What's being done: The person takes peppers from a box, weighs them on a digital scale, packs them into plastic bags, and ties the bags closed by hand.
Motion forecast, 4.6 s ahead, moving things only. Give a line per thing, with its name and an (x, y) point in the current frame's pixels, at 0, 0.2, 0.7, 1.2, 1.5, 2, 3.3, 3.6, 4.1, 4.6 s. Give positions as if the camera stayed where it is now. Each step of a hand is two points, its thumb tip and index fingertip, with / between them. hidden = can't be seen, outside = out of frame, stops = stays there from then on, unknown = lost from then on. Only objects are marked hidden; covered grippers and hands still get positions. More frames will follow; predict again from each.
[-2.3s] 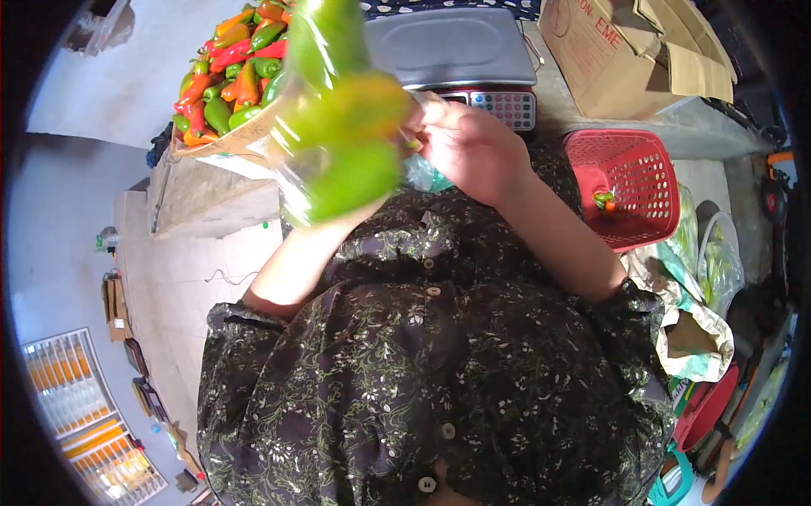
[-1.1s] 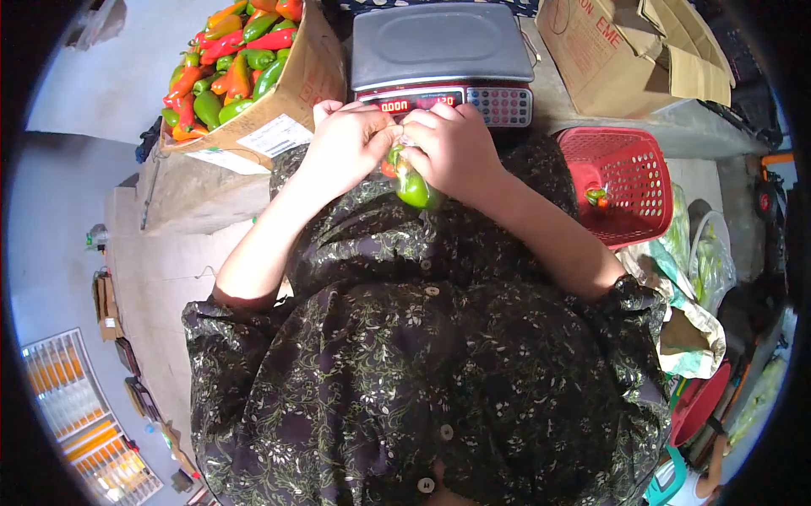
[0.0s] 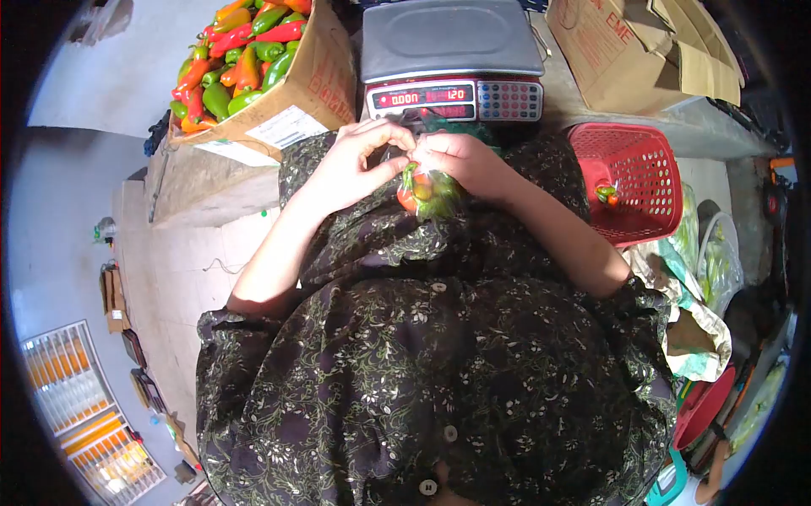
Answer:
left hand: (403, 167)/(409, 152) (395, 185)/(398, 163) (394, 185)/(391, 167) (399, 177)/(397, 159) (397, 176)/(396, 162) (393, 178)/(401, 163) (406, 167)/(408, 157) (404, 170)/(404, 160) (409, 162)/(402, 157) (411, 165)/(415, 156)
right hand: (421, 157)/(416, 166) (411, 170)/(410, 172) (409, 173)/(404, 173) (420, 166)/(410, 166) (417, 166)/(409, 173) (413, 165)/(410, 169) (417, 170)/(420, 167) (416, 171)/(422, 170) (421, 156)/(421, 156) (421, 158)/(422, 143)

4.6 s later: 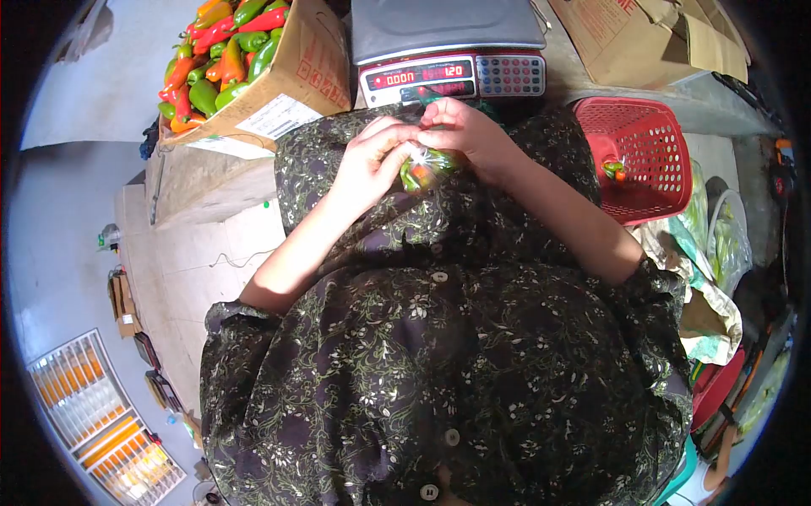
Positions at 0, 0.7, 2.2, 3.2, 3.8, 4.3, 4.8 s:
left hand: (411, 148)/(414, 137) (408, 148)/(410, 142) (405, 154)/(402, 155) (411, 147)/(419, 138) (404, 130)/(403, 126) (414, 134)/(429, 127) (380, 101)/(389, 111)
right hand: (422, 139)/(422, 123) (420, 150)/(422, 143) (423, 155)/(417, 147) (431, 143)/(422, 145) (419, 148)/(415, 149) (420, 146)/(420, 148) (411, 153)/(414, 155)

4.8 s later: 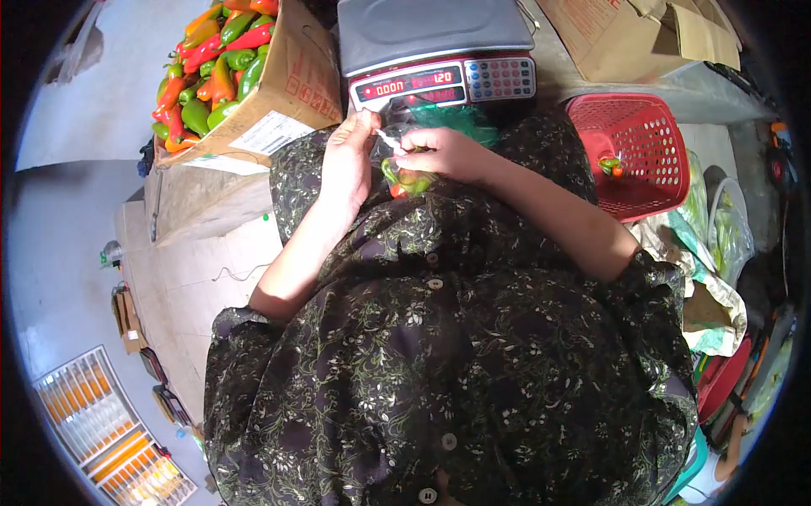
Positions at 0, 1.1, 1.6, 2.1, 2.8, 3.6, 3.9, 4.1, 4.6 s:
clear bag of peppers: (408, 178) (438, 140) (614, 181) (615, 145) (605, 141) stops
empty clear plastic bag: hidden hidden (426, 145) (404, 145) (420, 142) (407, 129) (401, 123) (416, 128) (407, 117)
left hand: (365, 114)/(375, 123) (407, 137)/(412, 122) (404, 143)/(411, 137) (385, 131)/(390, 126) (418, 123)/(416, 121) (357, 100)/(370, 105) (348, 92)/(374, 97) (369, 109)/(382, 113) (316, 95)/(326, 95)
right hand: (399, 163)/(402, 165) (442, 154)/(449, 109) (626, 167)/(613, 165) (644, 135)/(644, 135) (426, 148)/(419, 113) (452, 111)/(454, 120) (457, 107)/(452, 110) (465, 105)/(451, 95) (507, 131)/(507, 125)

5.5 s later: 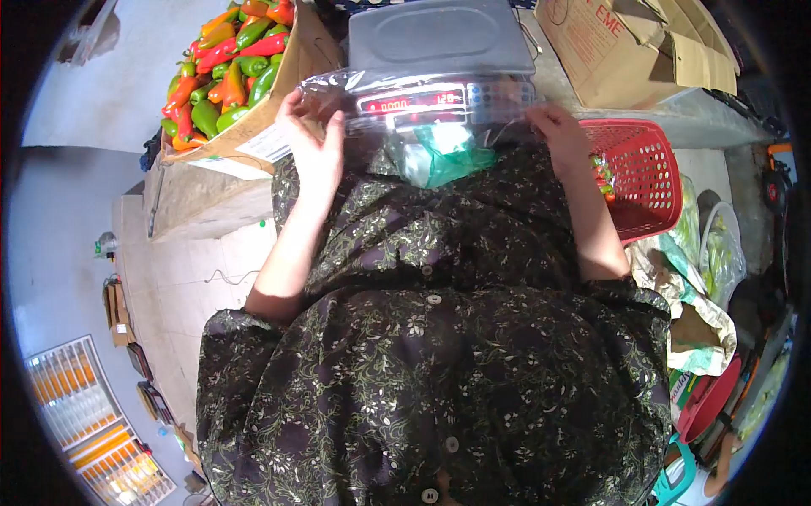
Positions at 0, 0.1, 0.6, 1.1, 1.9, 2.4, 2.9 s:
empty clear plastic bag: (416, 116) (418, 120) (420, 135) (427, 145) (438, 157) (440, 163) (430, 161)
left hand: (337, 112)/(298, 93) (370, 120)/(353, 98) (436, 171)/(434, 177) (437, 168)/(427, 171) (429, 163)/(419, 160) (433, 173)/(432, 142) (403, 160)/(405, 145)
right hand: (529, 111)/(529, 117) (507, 123)/(508, 124) (443, 186)/(461, 183) (448, 175)/(451, 180) (455, 174)/(462, 174) (455, 177)/(460, 175) (466, 166)/(469, 172)

